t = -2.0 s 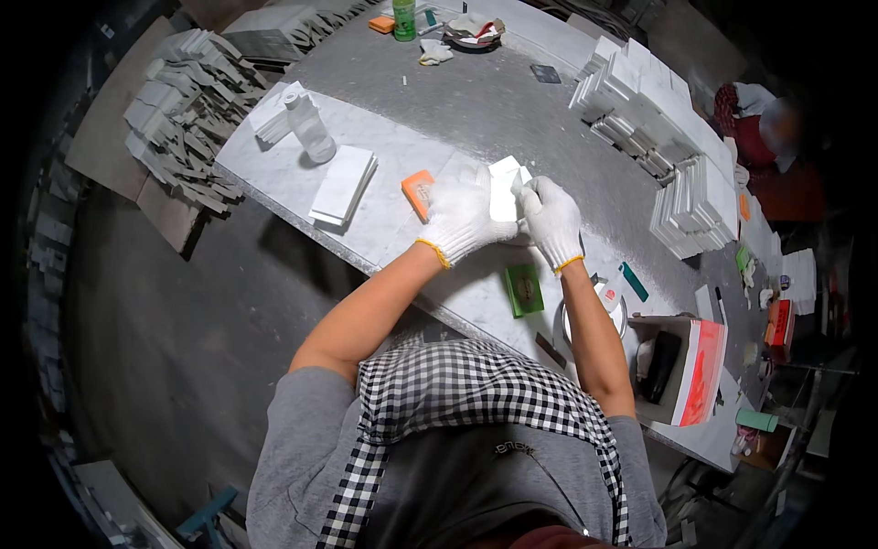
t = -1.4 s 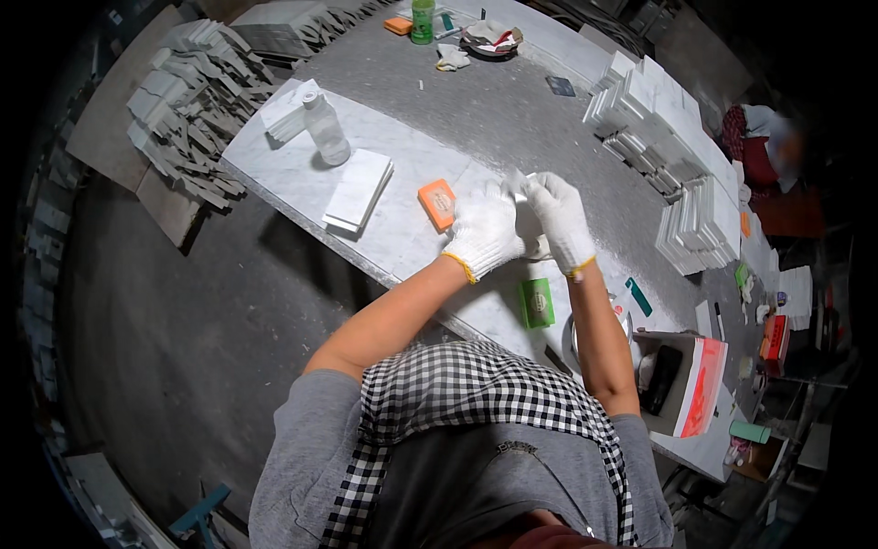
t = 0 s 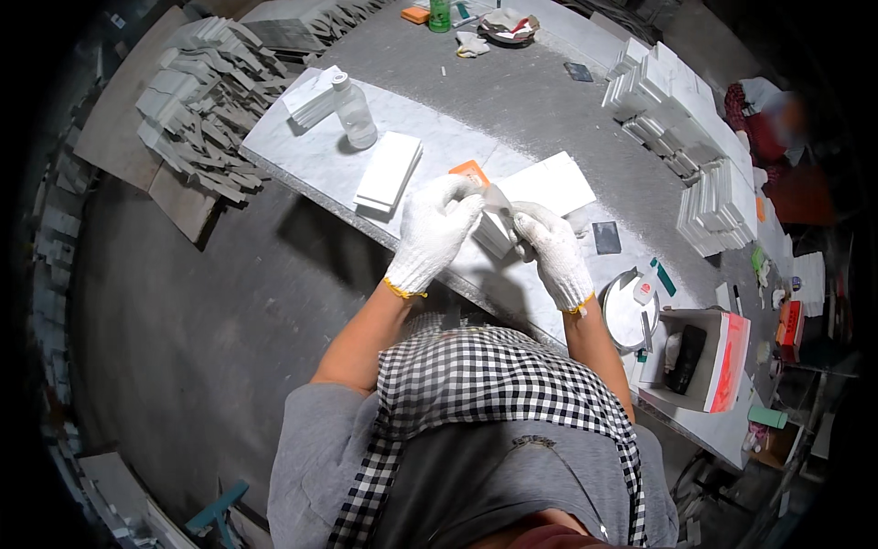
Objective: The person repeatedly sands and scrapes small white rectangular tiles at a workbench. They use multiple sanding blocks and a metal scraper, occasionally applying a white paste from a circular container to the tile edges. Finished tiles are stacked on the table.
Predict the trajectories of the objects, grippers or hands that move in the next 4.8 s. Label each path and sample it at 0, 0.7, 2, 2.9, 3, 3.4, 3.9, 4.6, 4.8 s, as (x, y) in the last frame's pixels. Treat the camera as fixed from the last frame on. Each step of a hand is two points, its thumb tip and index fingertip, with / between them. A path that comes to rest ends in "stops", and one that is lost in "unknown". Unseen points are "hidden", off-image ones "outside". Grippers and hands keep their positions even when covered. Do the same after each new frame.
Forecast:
small gray sandpaper piece: (495, 200) hidden (379, 260) (390, 256) (391, 257) (401, 254) (410, 249) (433, 240) (434, 244)
left hand: (477, 201)/(475, 192) (298, 275)/(294, 283) (369, 257)/(374, 257) (379, 255)/(386, 254) (379, 253)/(388, 253) (386, 252)/(400, 249) (398, 258)/(410, 247) (397, 257)/(405, 251) (394, 256)/(388, 235)
right hand: (517, 217)/(503, 211) (517, 241)/(506, 234) (405, 289)/(386, 272) (405, 277)/(390, 264) (408, 269)/(398, 254) (408, 262)/(412, 244) (414, 262)/(407, 248) (441, 243)/(434, 236) (441, 243)/(436, 231)

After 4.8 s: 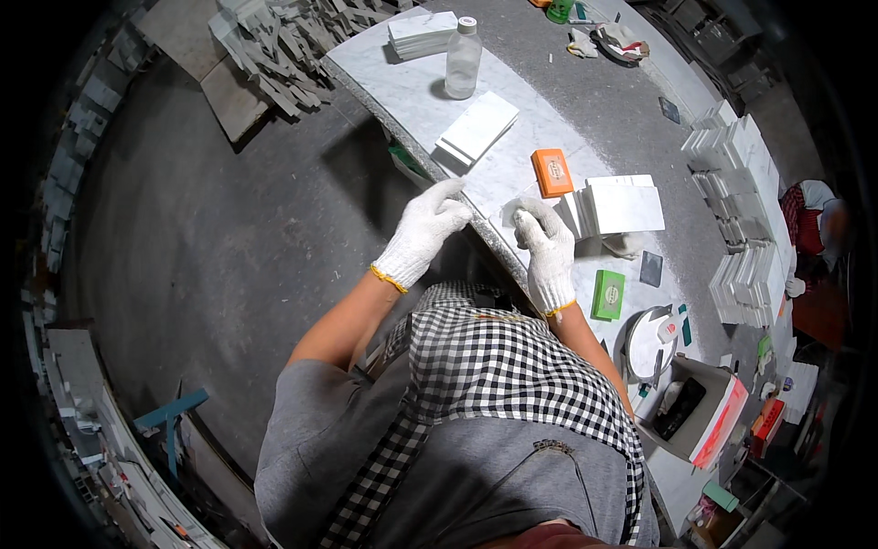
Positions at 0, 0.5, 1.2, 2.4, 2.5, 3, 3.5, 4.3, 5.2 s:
white rectangular tile: (628, 209) (628, 209) (628, 209) (628, 209) (628, 209) (626, 200) (633, 209) (624, 226) (627, 225)
metal scraper blade: hidden hidden hidden hidden hidden (598, 347) (586, 347) (592, 354) (656, 230)
small gray sandpaper piece: (510, 213) (479, 234) hidden hidden hidden hidden hidden hidden hidden
left hand: (468, 210)/(464, 188) (459, 201)/(463, 169) (442, 195)/(445, 181) (606, 234)/(602, 174) (602, 229)/(599, 172) (587, 215)/(603, 160) (591, 215)/(625, 170) (639, 183)/(608, 183) (637, 182)/(608, 183)
right hand: (520, 214)/(515, 201) (487, 244)/(486, 203) (484, 242)/(478, 221) (590, 332)/(589, 318) (598, 347)/(598, 335) (592, 367)/(605, 351) (579, 365)/(590, 352) (595, 367)/(598, 364) (659, 243)/(659, 232)

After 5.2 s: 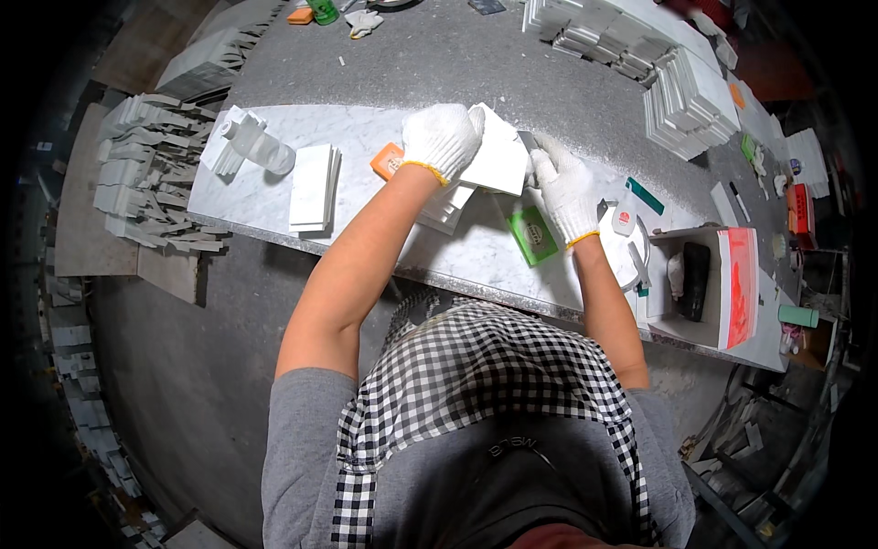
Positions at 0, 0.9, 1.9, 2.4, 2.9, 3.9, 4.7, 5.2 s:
orange sanding block: (387, 162) (387, 162) (387, 162) (387, 162) (387, 162) (387, 162) (387, 162) (399, 181)
white rectangular tile: (495, 161) (497, 163) (497, 165) (495, 165) (498, 163) (498, 167) (499, 165) (470, 158)
metal scraper blade: (528, 141) (525, 140) (506, 153) (503, 138) (526, 150) (530, 153) (542, 200) (509, 274)
left hand: (474, 112)/(453, 133) (473, 116)/(453, 137) (475, 110)/(455, 137) (474, 112)/(455, 134) (475, 113)/(455, 135) (472, 110)/(453, 139) (478, 112)/(456, 134) (405, 151)/(390, 133)
right hand: (539, 153)/(537, 138) (538, 146)/(530, 139) (523, 167)/(513, 142) (520, 154)/(510, 128) (540, 167)/(533, 145) (535, 175)/(541, 151) (551, 220)/(556, 202) (530, 280)/(532, 275)

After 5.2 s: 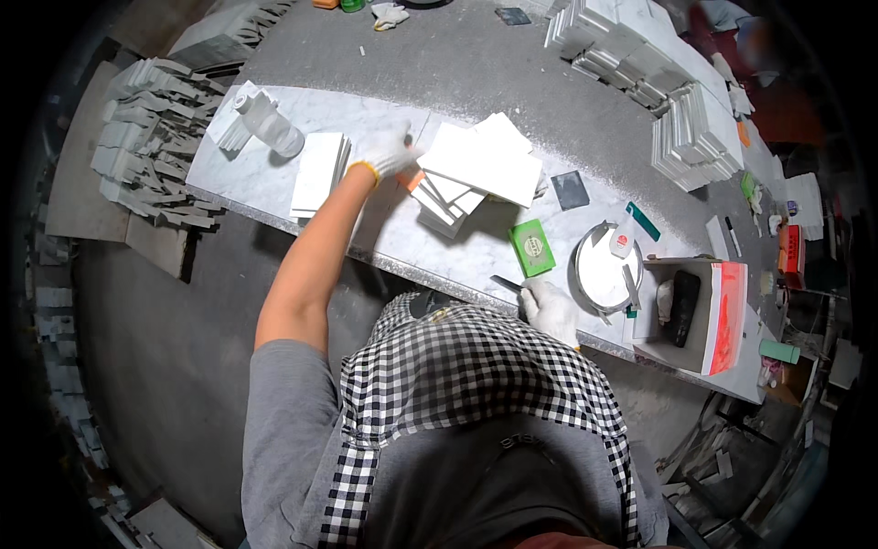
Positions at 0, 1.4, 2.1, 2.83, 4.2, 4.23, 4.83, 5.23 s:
orange sanding block: (409, 178) (534, 179) (526, 161) (524, 198) (526, 153) stops
white rectangular tile: (480, 165) (509, 160) (510, 171) stops
left hand: (418, 149)/(405, 129) (500, 123)/(473, 142) (493, 121)/(475, 144) (488, 127)/(474, 143) (493, 118)/(474, 142) stops
right hand: (525, 292)/(527, 287) (534, 191)/(557, 144) (523, 175)/(544, 133) (518, 214)/(533, 163) (523, 161)/(547, 132) (516, 170)/(540, 136) (525, 177)/(546, 140) (525, 182)/(543, 140)

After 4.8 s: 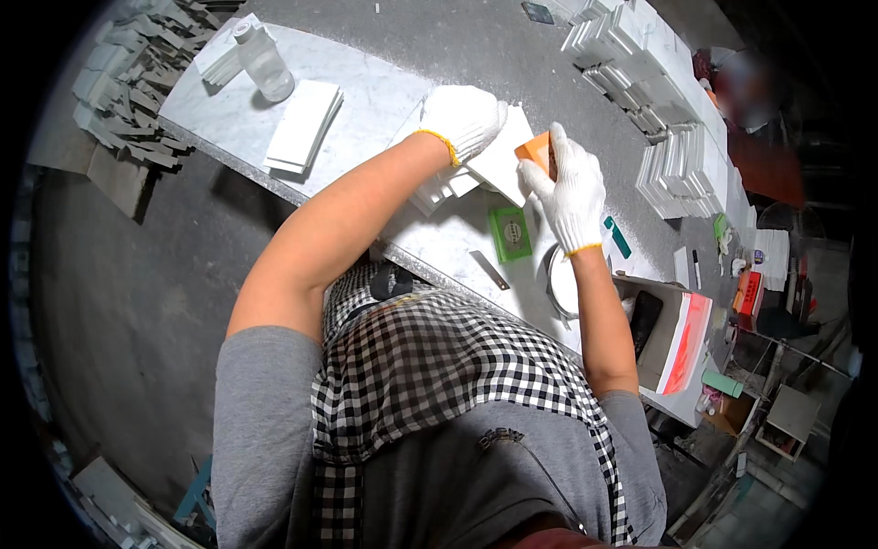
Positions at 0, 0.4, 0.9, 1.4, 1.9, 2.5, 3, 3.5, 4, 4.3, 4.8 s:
orange sanding block: (538, 154) (531, 154) (527, 170) (536, 194) (541, 188) (552, 165) (541, 188) (540, 192) (550, 161) (531, 170) (534, 148)
right hand: (522, 173)/(549, 140) (520, 177)/(548, 140) (519, 190)/(548, 143) (526, 199)/(553, 158) (530, 196)/(560, 156) (539, 180)/(570, 151) (533, 194)/(564, 162) (529, 203)/(561, 169) (537, 179)/(567, 146) (519, 185)/(549, 146) (525, 164)/(551, 140)

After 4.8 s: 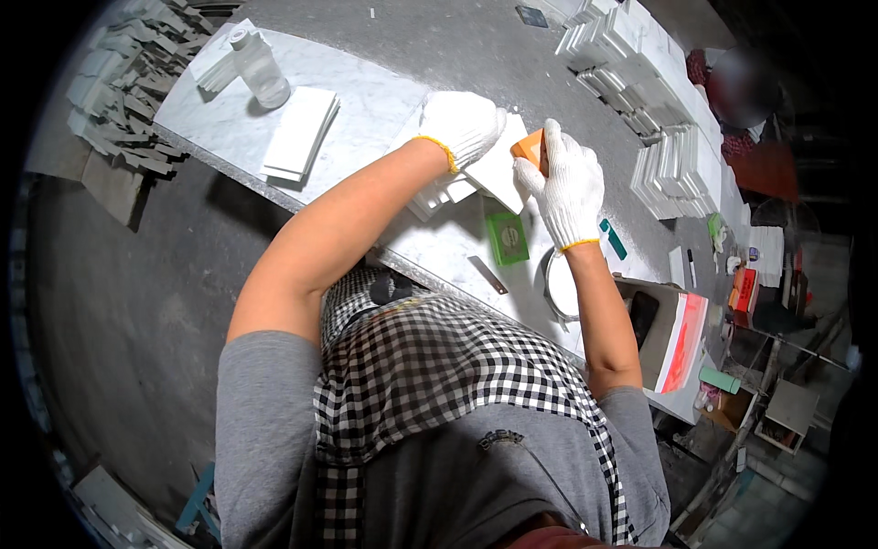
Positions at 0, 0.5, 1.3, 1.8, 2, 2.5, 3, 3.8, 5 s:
orange sanding block: (531, 151) (521, 166) (519, 170) (547, 181) (527, 146) (530, 146) (546, 168) (535, 165) (586, 178)
right hand: (523, 168)/(548, 143) (515, 178)/(539, 152) (510, 181)/(538, 156) (534, 189)/(561, 151) (521, 163)/(548, 137) (524, 162)/(551, 137) (531, 175)/(559, 145) (524, 175)/(551, 144) (569, 181)/(605, 158)

